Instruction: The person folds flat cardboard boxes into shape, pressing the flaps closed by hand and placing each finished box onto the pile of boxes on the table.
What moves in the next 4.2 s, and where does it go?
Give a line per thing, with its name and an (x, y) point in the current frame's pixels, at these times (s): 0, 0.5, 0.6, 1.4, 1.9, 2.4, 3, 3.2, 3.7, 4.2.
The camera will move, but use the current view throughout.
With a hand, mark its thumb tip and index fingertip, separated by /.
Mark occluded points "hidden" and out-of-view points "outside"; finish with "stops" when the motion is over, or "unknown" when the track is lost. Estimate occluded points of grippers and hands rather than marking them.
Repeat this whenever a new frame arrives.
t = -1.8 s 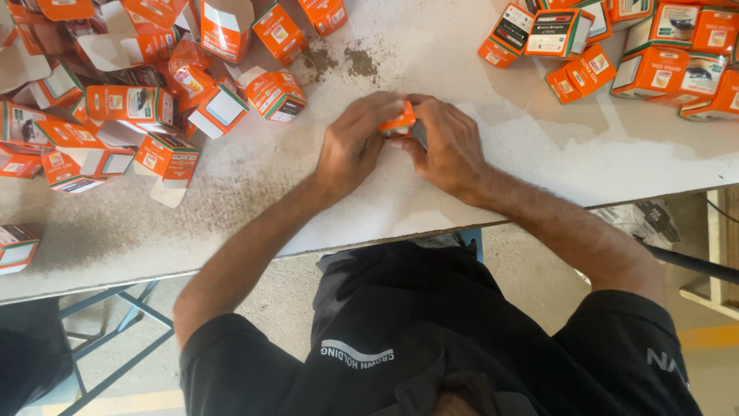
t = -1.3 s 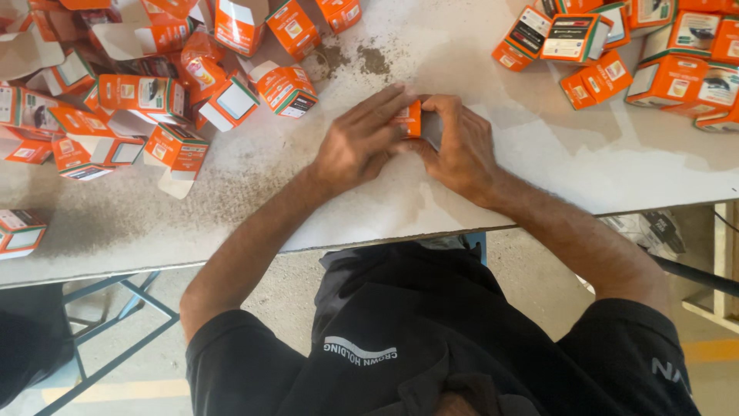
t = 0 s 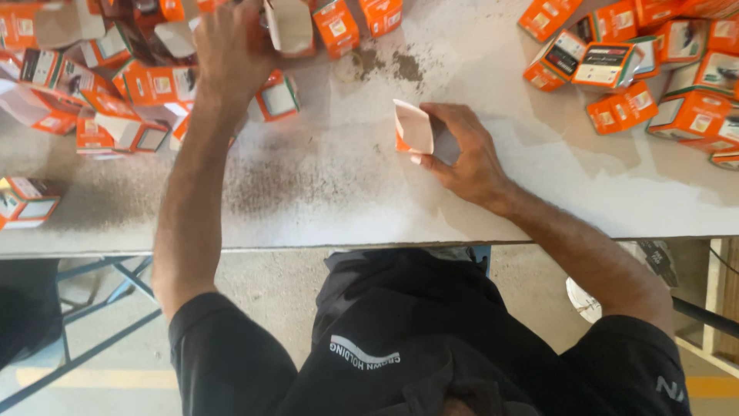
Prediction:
orange cardboard box: (413, 129) (422, 133) (421, 127) (406, 125) (409, 126) (418, 125) (414, 124) (499, 27) stops
orange cardboard box: (290, 27) (290, 27) (290, 27) (290, 27) (290, 27) (290, 27) (290, 27) (358, 63) (425, 113) (433, 118)
orange plastic packet: hidden (414, 111) (409, 126) (399, 120) hidden hidden hidden hidden hidden hidden
left hand: (255, 31)/outside (413, 159)/(421, 155) (415, 164)/(421, 139) (406, 116)/(399, 106) (405, 124)/(409, 106) (411, 146)/(405, 131) (396, 161)/(400, 137) (361, 104)/(343, 53) unknown
right hand: (415, 158)/(424, 110) (420, 158)/(426, 121) (425, 158)/(426, 119) (412, 156)/(420, 116) (416, 147)/(422, 126) (413, 146)/(433, 120) (425, 143)/(429, 94) (445, 107)/(482, 55) (415, 142)/(433, 88) (428, 144)/(437, 101)

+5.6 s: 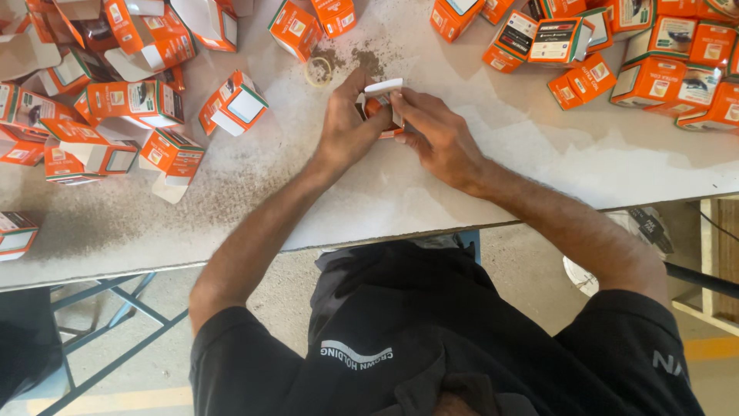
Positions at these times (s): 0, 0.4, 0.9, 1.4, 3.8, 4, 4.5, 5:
orange cardboard box: (383, 112) (385, 116) (390, 125) (391, 118) (459, 69) stops
orange cardboard box: (233, 104) (233, 104) (233, 104) (233, 104) (385, 120) (390, 129) (377, 131) (378, 126)
orange plastic packet: hidden hidden hidden hidden (286, 31) (367, 152) (373, 136) (381, 133)
left hand: (391, 111)/(382, 98) (379, 104)/(381, 104) (393, 146)/(392, 116) (382, 149)/(392, 129) (270, 28)/outside (351, 163)/(355, 123) (371, 157)/(383, 128) (366, 121)/(356, 98)
right hand: (400, 139)/(396, 96) (402, 140)/(389, 104) (402, 140)/(411, 111) (397, 142)/(405, 99) (385, 152)/(391, 106) (388, 154)/(387, 109) (391, 160)/(387, 115) (386, 161)/(387, 107)

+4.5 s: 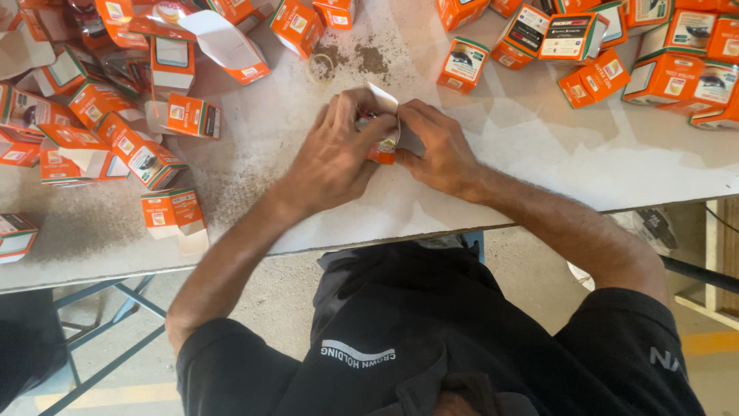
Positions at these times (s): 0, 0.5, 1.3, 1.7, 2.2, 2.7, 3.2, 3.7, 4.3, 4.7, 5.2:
orange cardboard box: (463, 65) (463, 65) (463, 65) (463, 65) (463, 65) (452, 65) (537, 56) stops
orange cardboard box: (382, 133) (384, 126) (374, 128) (382, 132) (385, 134) (502, 1) (473, 37) stops
orange cardboard box: (298, 27) (298, 27) (298, 27) (298, 27) (298, 27) (298, 27) (346, 86) (405, 110) (645, 25) stops
orange cardboard box: (234, 51) (234, 51) (234, 51) (234, 51) (234, 51) (234, 51) (234, 51) (234, 51) (268, 128) (406, 93) (390, 109)
left hand: (374, 156)/(387, 126) (369, 119)/(359, 95) (374, 126)/(375, 114) (381, 156)/(380, 127) (380, 156)/(377, 148) (379, 77)/(375, 63) (354, 87)/(324, 15) (392, 93)/(394, 50) (283, 123)/(246, 96) unknown
right hand: (394, 157)/(390, 112) (389, 158)/(390, 104) (393, 149)/(385, 124) (393, 149)/(403, 115) (390, 153)/(397, 115) (451, 89)/(467, 33) (385, 138)/(397, 74) (377, 158)/(396, 80) (403, 122)/(433, 52) (397, 124)/(416, 60) (389, 141)/(398, 87)

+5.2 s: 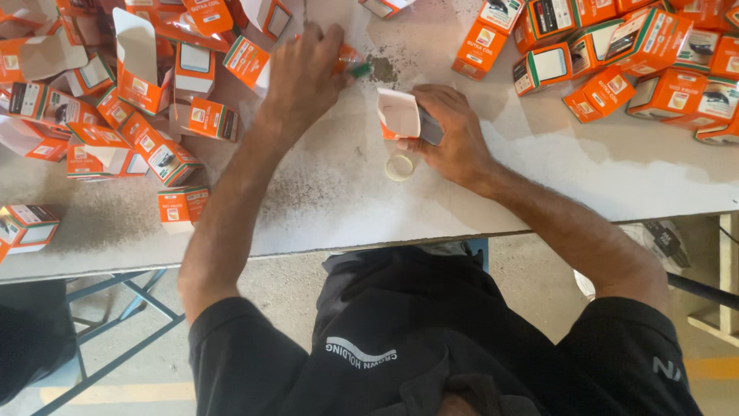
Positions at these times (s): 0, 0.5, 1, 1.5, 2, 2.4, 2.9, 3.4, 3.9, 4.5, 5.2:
orange cardboard box: (400, 117) (399, 112) (397, 116) (395, 117) (398, 118) (395, 123) (400, 124) (416, 91) hidden hidden hidden
orange cardboard box: (248, 64) (248, 64) (248, 64) (248, 64) (248, 64) (248, 64) (248, 64) (248, 64) (415, 78) (410, 100) (400, 103)
orange plastic packet: (346, 62) (395, 121) (393, 119) (394, 122) (393, 119) hidden hidden hidden hidden hidden hidden
orange plastic packet: hidden hidden hidden hidden hidden hidden hidden hidden hidden (336, 48) (405, 106)
left hand: (350, 69)/(337, 35) (404, 143)/(396, 104) (385, 126)/(391, 99) (410, 144)/(395, 106) (382, 101)/(393, 93) (391, 123)/(396, 103) (398, 140)/(389, 131) (356, 136)/(354, 103) (401, 32)/(406, 20) (340, 78)/(339, 53) (394, 101)/(394, 81)
right hand: (397, 148)/(408, 96) (398, 151)/(410, 109) (393, 152)/(410, 116) (400, 147)/(423, 93) (395, 147)/(409, 120) (393, 149)/(413, 121) (397, 146)/(422, 113) (417, 113)/(440, 66) (404, 115)/(426, 64) (395, 133)/(406, 89) (402, 131)/(411, 89)

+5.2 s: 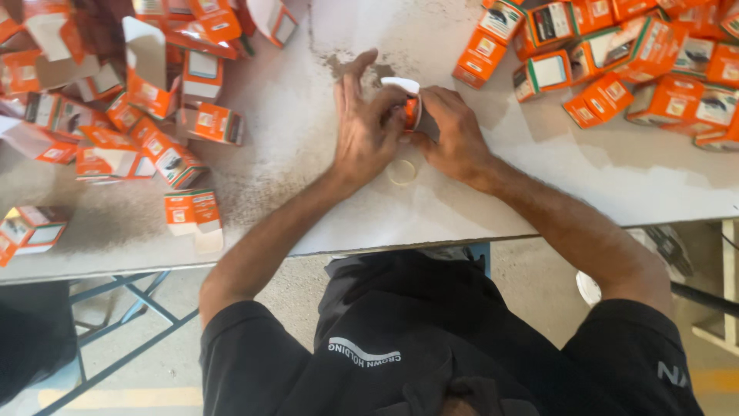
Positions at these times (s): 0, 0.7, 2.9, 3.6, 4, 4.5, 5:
orange cardboard box: (273, 21) (273, 21) (410, 105) (404, 108) (397, 106) (400, 109) (400, 113)
orange plastic packet: (408, 112) (392, 115) hidden hidden hidden hidden hidden
orange plastic packet: hidden hidden hidden (409, 119) (395, 106) (399, 112) hidden
left hand: (397, 108)/(397, 87) (378, 106)/(381, 102) unknown
right hand: (405, 137)/(414, 95) (400, 136)/(402, 105) (407, 131)/(417, 84) (404, 144)/(411, 107) (403, 143)/(417, 93) (402, 139)/(406, 105) (403, 136)/(426, 102)

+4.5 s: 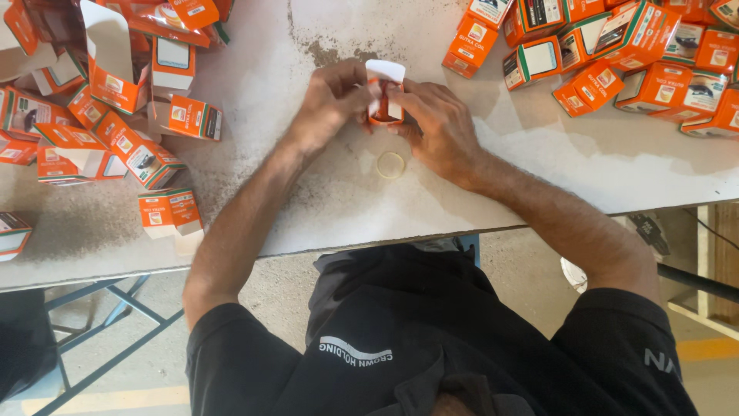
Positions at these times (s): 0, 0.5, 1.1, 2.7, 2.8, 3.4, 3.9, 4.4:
orange plastic packet: hidden hidden hidden hidden (279, 16) (376, 121) (384, 107) (376, 106)
left hand: (370, 92)/(378, 87) (388, 126)/(385, 101) (382, 122)/(366, 125) unknown
right hand: (389, 130)/(391, 94) (389, 125)/(413, 90) (391, 129)/(397, 100) (381, 134)/(383, 81) (383, 134)/(385, 82) (384, 135)/(380, 83) (383, 135)/(383, 87) (382, 134)/(390, 86)

